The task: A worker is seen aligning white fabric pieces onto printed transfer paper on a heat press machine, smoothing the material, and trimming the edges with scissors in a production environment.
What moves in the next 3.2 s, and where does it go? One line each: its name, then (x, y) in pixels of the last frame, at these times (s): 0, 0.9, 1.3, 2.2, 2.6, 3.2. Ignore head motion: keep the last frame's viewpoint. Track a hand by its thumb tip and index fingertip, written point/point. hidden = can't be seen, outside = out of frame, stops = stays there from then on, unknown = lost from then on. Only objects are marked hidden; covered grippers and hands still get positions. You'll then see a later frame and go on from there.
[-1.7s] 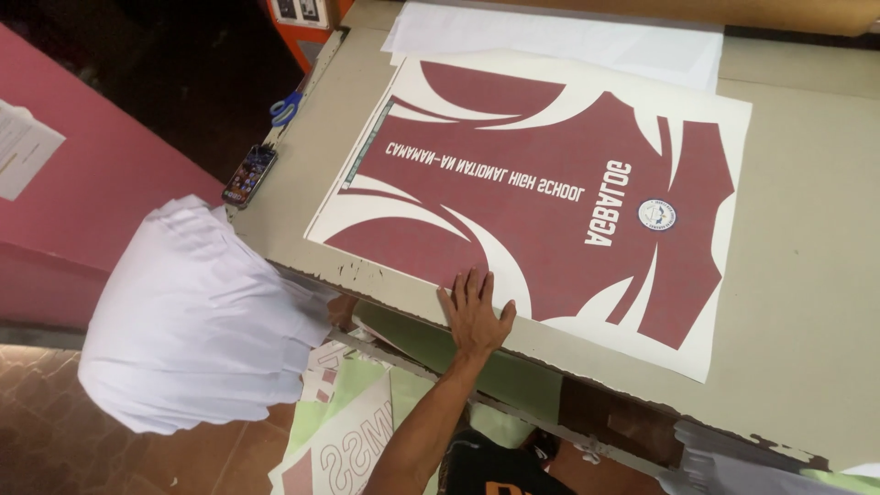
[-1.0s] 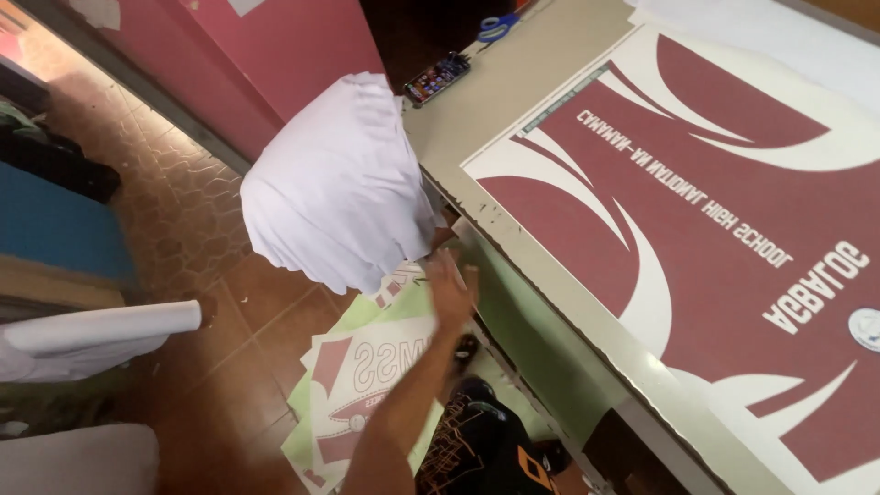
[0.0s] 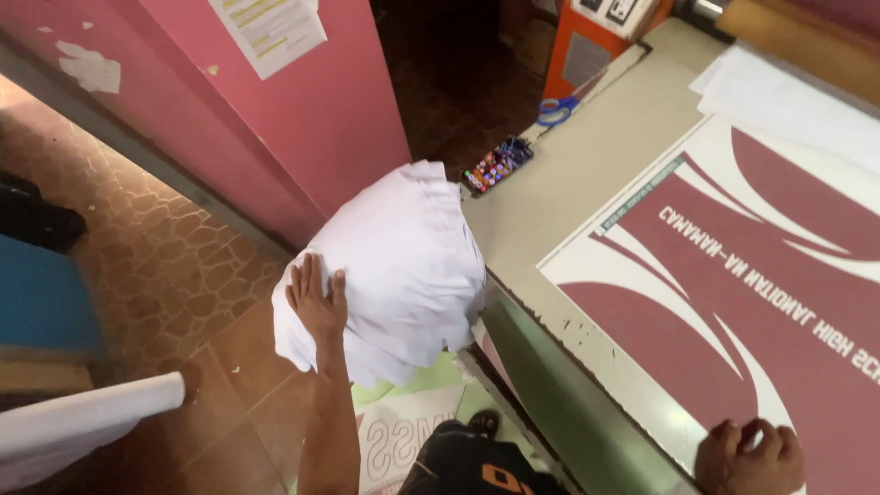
white fabric piece: (385, 268) (378, 276) (379, 266) (469, 306) (584, 423) (675, 475)
left hand: (339, 272)/(315, 255) (394, 206)/(392, 193) (301, 303)/(309, 318) (590, 449)/(633, 416) (579, 390)/(603, 389) outside
right hand: (743, 428)/(748, 438) (764, 413)/(756, 422) (749, 424)/(754, 414) (655, 417)/(656, 414) (631, 485)/(676, 466) outside

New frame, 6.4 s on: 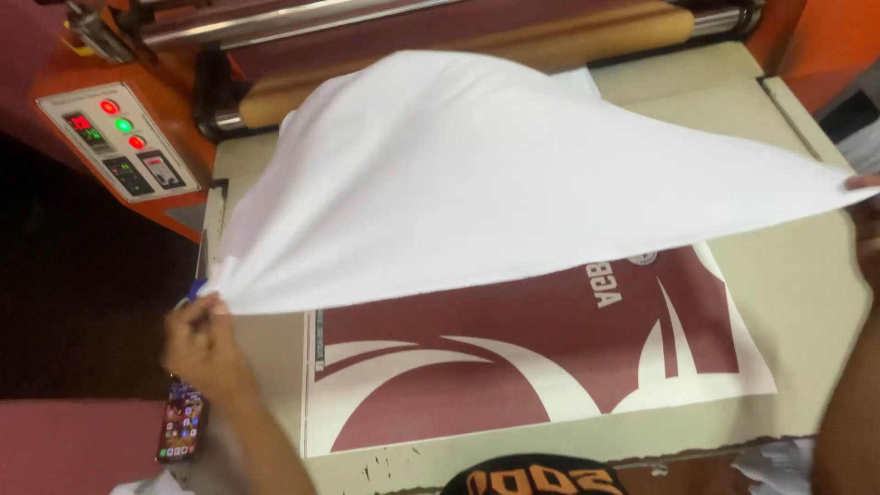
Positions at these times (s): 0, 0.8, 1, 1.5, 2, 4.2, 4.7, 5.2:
white fabric piece: (474, 179) (496, 229) (499, 228) (492, 251) (491, 251) (514, 251) (509, 254) (517, 262)
left hand: (219, 308)/(216, 299) (327, 350)/(318, 365) (325, 359)/(323, 359) (319, 368)/(313, 370) (307, 387)/(305, 400) (304, 404)/(304, 408) (305, 399)/(306, 408) (302, 421)/(292, 406)
right hand: (870, 199)/(821, 201) (710, 292)/(750, 279) (724, 296)/(734, 302) (744, 303)/(745, 295) (757, 324)/(757, 328) unknown

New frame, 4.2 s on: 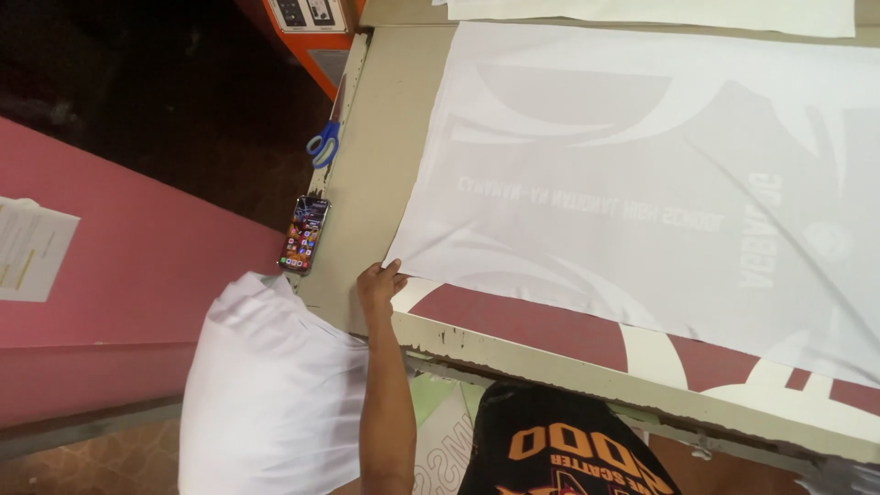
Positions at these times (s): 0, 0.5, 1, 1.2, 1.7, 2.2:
white fabric piece: (660, 186) (655, 186) (658, 198) (638, 211) (631, 214) (629, 228)
left hand: (397, 261)/(395, 265) (400, 257)/(399, 265) (392, 275)/(385, 259) (394, 280)/(383, 283) (382, 295)/(376, 299) (391, 304)/(381, 295)

